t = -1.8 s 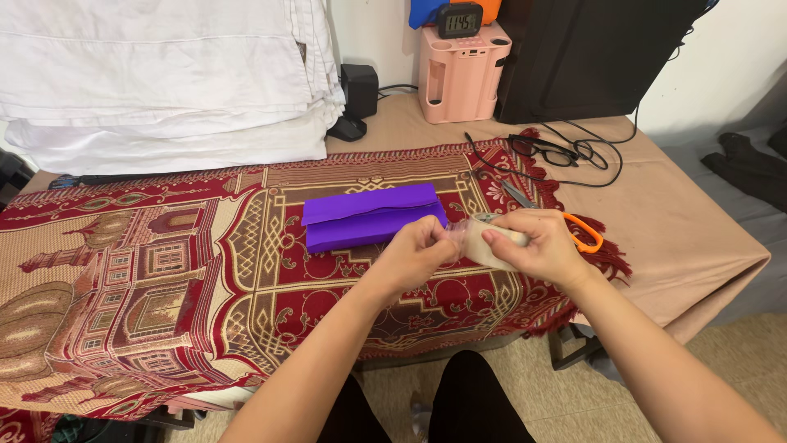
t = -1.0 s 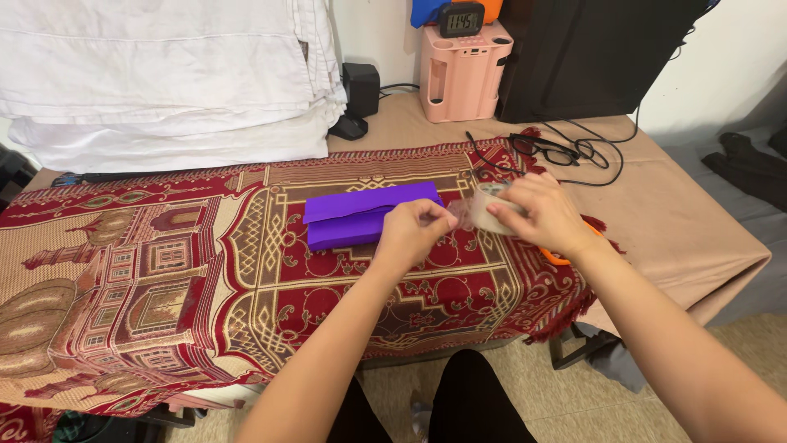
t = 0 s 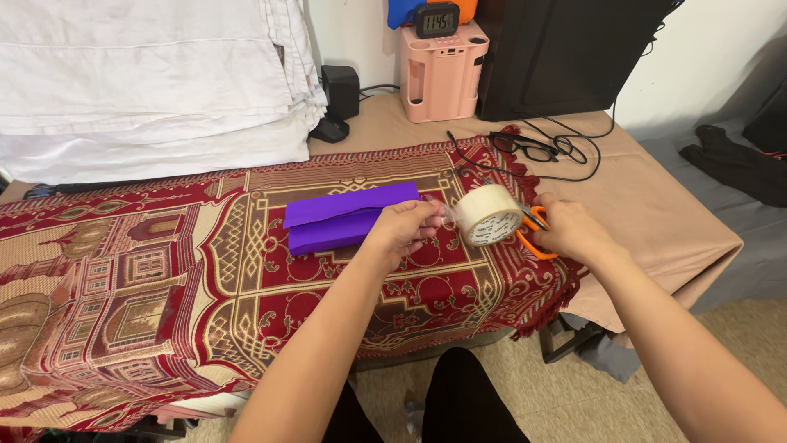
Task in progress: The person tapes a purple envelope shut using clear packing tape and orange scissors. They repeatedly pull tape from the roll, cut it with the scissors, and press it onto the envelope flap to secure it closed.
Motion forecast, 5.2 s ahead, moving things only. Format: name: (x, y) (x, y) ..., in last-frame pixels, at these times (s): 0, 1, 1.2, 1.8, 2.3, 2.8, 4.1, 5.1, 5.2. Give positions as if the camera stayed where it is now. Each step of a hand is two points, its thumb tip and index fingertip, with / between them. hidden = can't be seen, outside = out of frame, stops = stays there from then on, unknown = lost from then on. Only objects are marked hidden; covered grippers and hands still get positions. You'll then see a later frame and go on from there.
roll of clear packing tape: (488, 215) (487, 216) (487, 217) (487, 218) (487, 220) (486, 219) (488, 214) (473, 222) (473, 222)
orange-handled scissors: (530, 221) (501, 272) (496, 276) (460, 270) (458, 263) (458, 261) (461, 227) (540, 205) (540, 205)
piece of clear tape: hidden hidden hidden hidden hidden hidden (436, 219) (396, 210) (389, 211)
left hand: (435, 207)/(440, 212) (430, 220)/(431, 219) (428, 216)/(431, 221) (426, 214)/(432, 218) (429, 216)/(434, 221) (428, 216)/(431, 221) (429, 217)/(434, 223) (388, 212)/(401, 209) (378, 214)/(393, 209)
right hand: (538, 238)/(542, 208) (538, 266)/(489, 292) (523, 270)/(485, 298) (477, 265)/(448, 280) (468, 261)/(443, 269) (460, 257)/(448, 279) (456, 216)/(441, 238) (447, 204)/(444, 194) (419, 216)/(414, 208)

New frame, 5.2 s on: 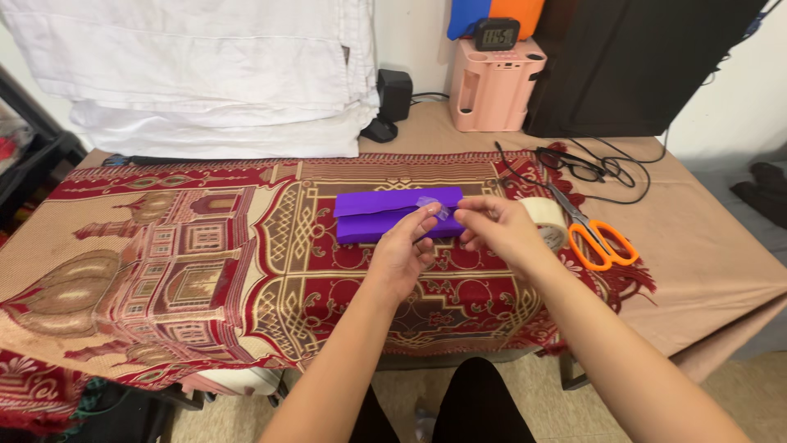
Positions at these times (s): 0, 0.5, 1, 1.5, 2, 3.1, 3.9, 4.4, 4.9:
piece of clear tape: (433, 208) (414, 209) (463, 160) (418, 219) (406, 223) hidden (398, 214) stops
left hand: (423, 209)/(435, 207) (408, 214)/(418, 210) (355, 231)/(353, 218) (361, 215)/(359, 202) (361, 198)/(349, 203) (359, 211)/(364, 207) (366, 212)/(367, 211) (379, 209)/(368, 206) (383, 205)/(365, 206)
right hand: (461, 216)/(456, 208) (432, 213)/(430, 216) (477, 167)/(475, 171) (443, 227)/(440, 222) (419, 229)/(427, 214) (359, 234)/(368, 215) (417, 211)/(414, 218) (414, 207)/(413, 215) (415, 206)/(421, 208)

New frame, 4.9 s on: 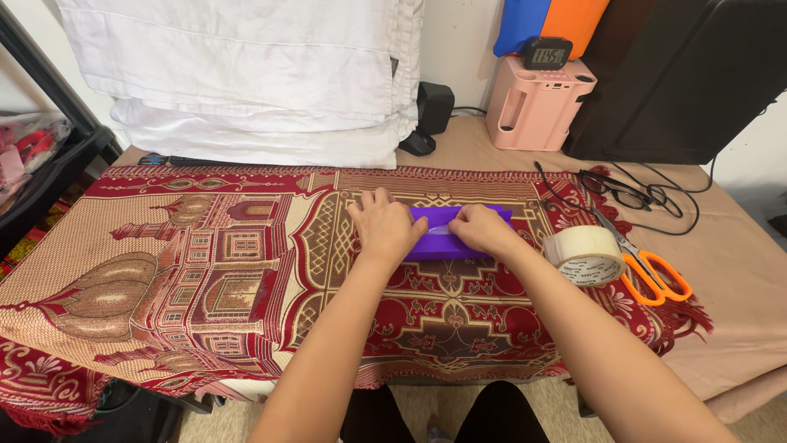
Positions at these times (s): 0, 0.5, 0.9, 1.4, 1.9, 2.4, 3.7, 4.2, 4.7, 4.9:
left hand: (424, 224)/(405, 223) (413, 213)/(402, 218) (427, 227)/(399, 222) (428, 230)/(403, 221) (428, 231)/(402, 220) (427, 235)/(401, 223) (416, 248)/(421, 241) (427, 256)/(431, 227) (433, 256)/(436, 230) (437, 253)/(439, 231)
right hand: (454, 225)/(458, 227) (448, 222)/(454, 228) (449, 225)/(454, 228) (450, 226)/(458, 228) (436, 230)/(459, 240) (443, 232)/(471, 234) (462, 248)/(463, 230) (460, 257)/(475, 228) (466, 250)/(487, 227) (451, 257)/(457, 230)

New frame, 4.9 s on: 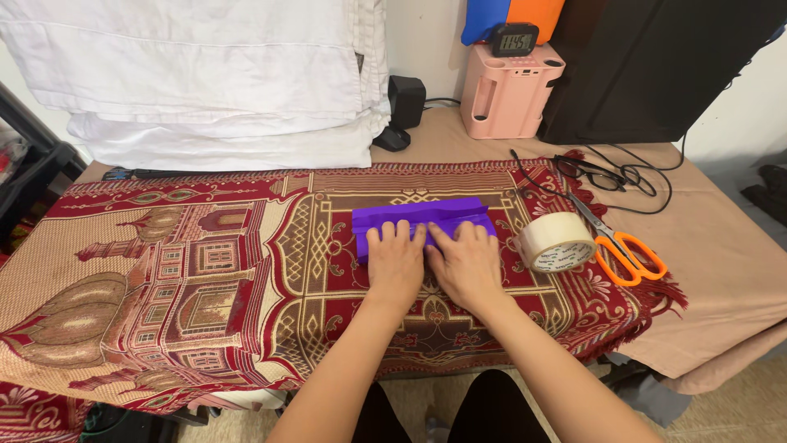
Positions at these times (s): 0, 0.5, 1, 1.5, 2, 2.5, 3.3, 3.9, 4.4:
left hand: (416, 249)/(418, 226) (412, 246)/(405, 226) (397, 223)/(407, 202) (394, 235)/(404, 227) (394, 240)/(404, 223) (391, 242)/(405, 225) (389, 238)/(362, 203) (514, 277)/(501, 241) (527, 246)/(498, 232)
right hand: (429, 251)/(434, 224) (429, 245)/(437, 223) (462, 225)/(454, 208) (467, 235)/(455, 225) (419, 255)/(415, 221) (483, 249)/(481, 212) (419, 264)/(398, 224) (600, 247)/(601, 208) (572, 259)/(575, 208)

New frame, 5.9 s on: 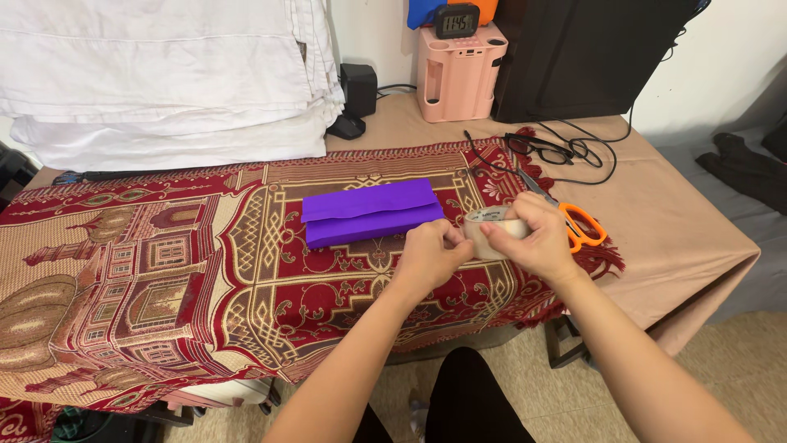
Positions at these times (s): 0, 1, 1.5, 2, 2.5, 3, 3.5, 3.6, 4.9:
roll of clear packing tape: (494, 233) (495, 216) (488, 220) (484, 219) (483, 215) (496, 218) (489, 209) (487, 211) (489, 193)
orange-handled scissors: (557, 208) (557, 208) (551, 205) (568, 163) (503, 202) (513, 186) (506, 182) (503, 181) (490, 241)
left hand: (470, 245)/(458, 245) (457, 224)/(452, 219) (445, 233)/(441, 233) (446, 232)/(441, 231) (457, 209)/(455, 216) (455, 225)/(434, 200) (466, 222)/(459, 225) (464, 224)/(457, 232) (451, 196)/(458, 199)
right hand: (485, 227)/(514, 230) (504, 235)/(515, 226) (564, 232)/(567, 208) (551, 200)/(563, 175) (504, 227)/(507, 194) (516, 208)/(511, 181) (494, 202)/(510, 165) (494, 203)/(509, 168) (510, 235)/(475, 253)

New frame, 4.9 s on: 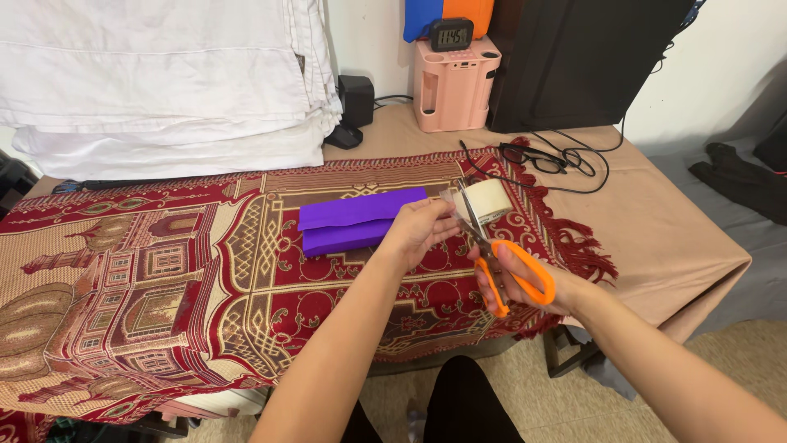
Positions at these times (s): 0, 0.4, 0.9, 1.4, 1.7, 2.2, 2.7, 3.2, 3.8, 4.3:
roll of clear packing tape: (484, 201) (488, 203) (489, 203) (486, 191) (505, 182) (548, 165) (539, 166) stops
orange-handled scissors: (486, 247) (482, 242) (482, 244) (491, 215) (536, 193) (548, 200) (549, 211) stops
piece of clear tape: hidden hidden hidden (456, 218) (444, 212) (436, 213) (401, 214) (395, 195) (380, 220) (341, 226)
left hand: (447, 203)/(455, 206) (452, 204)/(458, 206) (452, 203)/(458, 206) (452, 208)/(458, 214) (437, 206)/(445, 215) (419, 201)/(437, 211) (377, 207)/(404, 213) (308, 214)/(306, 209) (312, 220)/(316, 205) (306, 218)/(317, 218)
right hand: (505, 242)/(471, 260) (496, 237)/(466, 253) (483, 242)/(469, 253) (475, 223)/(481, 216) (526, 209)/(546, 188) (525, 205)/(534, 185) (422, 214)/(415, 217) (410, 196)/(408, 202) (401, 222)/(397, 225) (353, 226)/(357, 229)

